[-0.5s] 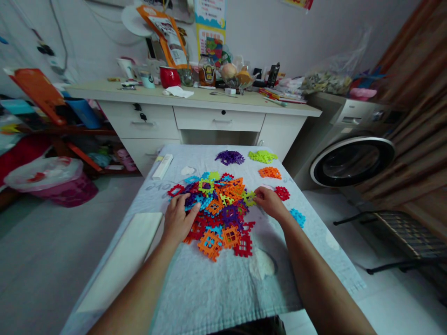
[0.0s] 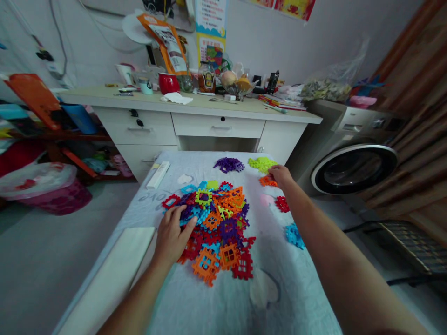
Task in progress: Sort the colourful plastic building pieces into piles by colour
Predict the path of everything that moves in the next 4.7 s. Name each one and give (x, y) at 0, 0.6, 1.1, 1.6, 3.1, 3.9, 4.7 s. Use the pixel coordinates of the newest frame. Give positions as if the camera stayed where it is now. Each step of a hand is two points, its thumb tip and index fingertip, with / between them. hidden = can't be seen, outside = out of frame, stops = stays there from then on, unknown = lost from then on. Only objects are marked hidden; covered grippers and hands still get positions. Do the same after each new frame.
orange plastic piece: (235, 198) (235, 198) (235, 198) (236, 197) (240, 199) (262, 180) (272, 182)
right hand: (267, 170)/(271, 168) (264, 162)/(268, 157) (259, 172)/(260, 168) (243, 192)/(236, 187) (248, 196)/(243, 194) (270, 186)/(267, 187) (281, 189)/(280, 187)

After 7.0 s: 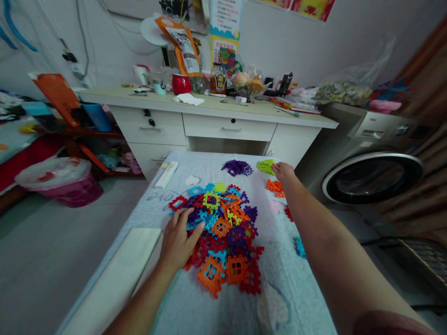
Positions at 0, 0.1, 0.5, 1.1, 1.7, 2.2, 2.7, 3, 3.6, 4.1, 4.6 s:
orange lattice piece: hidden hidden hidden (231, 196) (231, 196) (228, 196) (232, 194) (263, 180) (278, 187) stops
right hand: (273, 163)/(275, 160) (274, 164)/(277, 160) (266, 175)/(267, 172) (240, 196)/(238, 191) (240, 199)/(235, 192) (231, 201)/(229, 201) (236, 195)/(233, 196) (269, 180)/(267, 182) (285, 182)/(284, 178) (251, 201)/(241, 195) (254, 200)/(247, 192)

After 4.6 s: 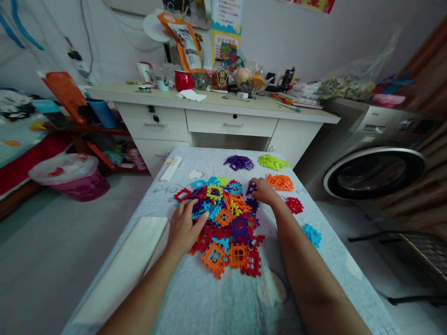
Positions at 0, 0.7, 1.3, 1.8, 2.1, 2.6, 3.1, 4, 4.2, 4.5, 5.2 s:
purple plastic piece: (251, 189) (248, 168) (245, 166) (245, 166) hidden hidden hidden hidden hidden hidden hidden
light blue square piece: (235, 188) (235, 188) (235, 188) (234, 187) (260, 190) (312, 228) (308, 232) (313, 239) (313, 239) hidden hidden
purple open square frame: hidden hidden hidden hidden (257, 220) (257, 220) (257, 220) (263, 225) (266, 216) (258, 183) (247, 168)
right hand: (255, 193)/(249, 186) (251, 173)/(248, 169) (242, 183)/(240, 180) (240, 189)/(240, 184) (265, 191)/(266, 190) (323, 233)/(317, 226) (315, 232)/(306, 224) (264, 220)/(264, 217) (269, 213)/(269, 211) (264, 184)/(263, 182) (256, 169)/(254, 166)

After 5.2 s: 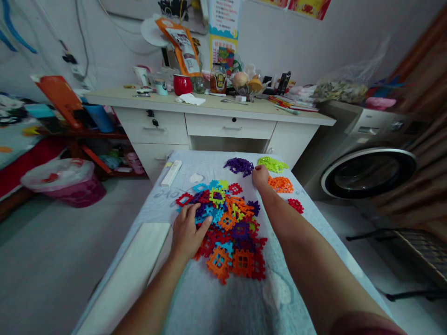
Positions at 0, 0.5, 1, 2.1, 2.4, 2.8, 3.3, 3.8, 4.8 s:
purple plastic piece: (254, 206) (254, 206) (253, 206) (249, 191) (245, 174) (246, 171) (246, 171) hidden hidden
purple solid square tile: hidden hidden hidden (254, 208) (254, 208) (254, 208) (253, 205) (258, 205) (244, 172)
right hand: (256, 172)/(254, 169) (251, 187)/(248, 185) (258, 205)/(255, 203) (256, 190)/(258, 190) (249, 173)/(253, 176) (250, 174)/(254, 172) (257, 209)/(255, 204) (263, 204)/(262, 204) (249, 170)/(252, 167)

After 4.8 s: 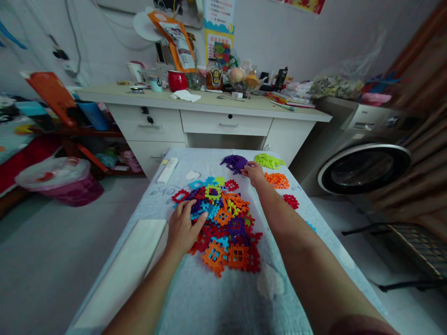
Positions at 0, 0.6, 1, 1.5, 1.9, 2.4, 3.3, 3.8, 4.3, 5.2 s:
red lattice piece: (231, 185) (231, 185) (232, 185) (288, 195) (290, 201) (290, 202) (288, 202) (295, 207) stops
red open square frame: hidden hidden hidden hidden hidden hidden hidden (248, 220) (247, 217) (268, 205)
right hand: (244, 167)/(248, 164) (240, 187)/(238, 187) (236, 188)/(238, 185) (290, 194)/(292, 195) (297, 200)/(297, 198) (291, 225)/(293, 219) (285, 207)/(285, 197) (266, 212)/(266, 202) (257, 223)/(247, 214) (276, 208)/(274, 205)

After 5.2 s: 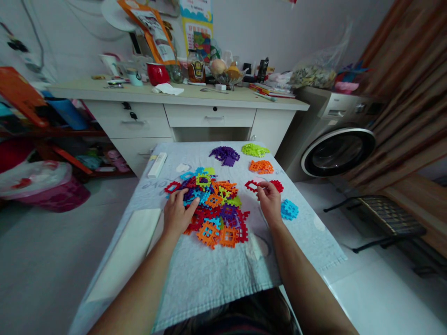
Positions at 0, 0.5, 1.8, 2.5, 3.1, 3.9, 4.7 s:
red open square frame: (252, 186) (276, 184) stops
orange plastic piece: (229, 186) (229, 186) (229, 186) (232, 190) (233, 190) (244, 186) (280, 183)
right hand: (259, 188)/(258, 186) (284, 184)/(280, 180) (242, 197)/(236, 187) (236, 198)/(233, 193) (240, 195)/(238, 192) (249, 193)/(247, 188) (284, 187)/(284, 184)

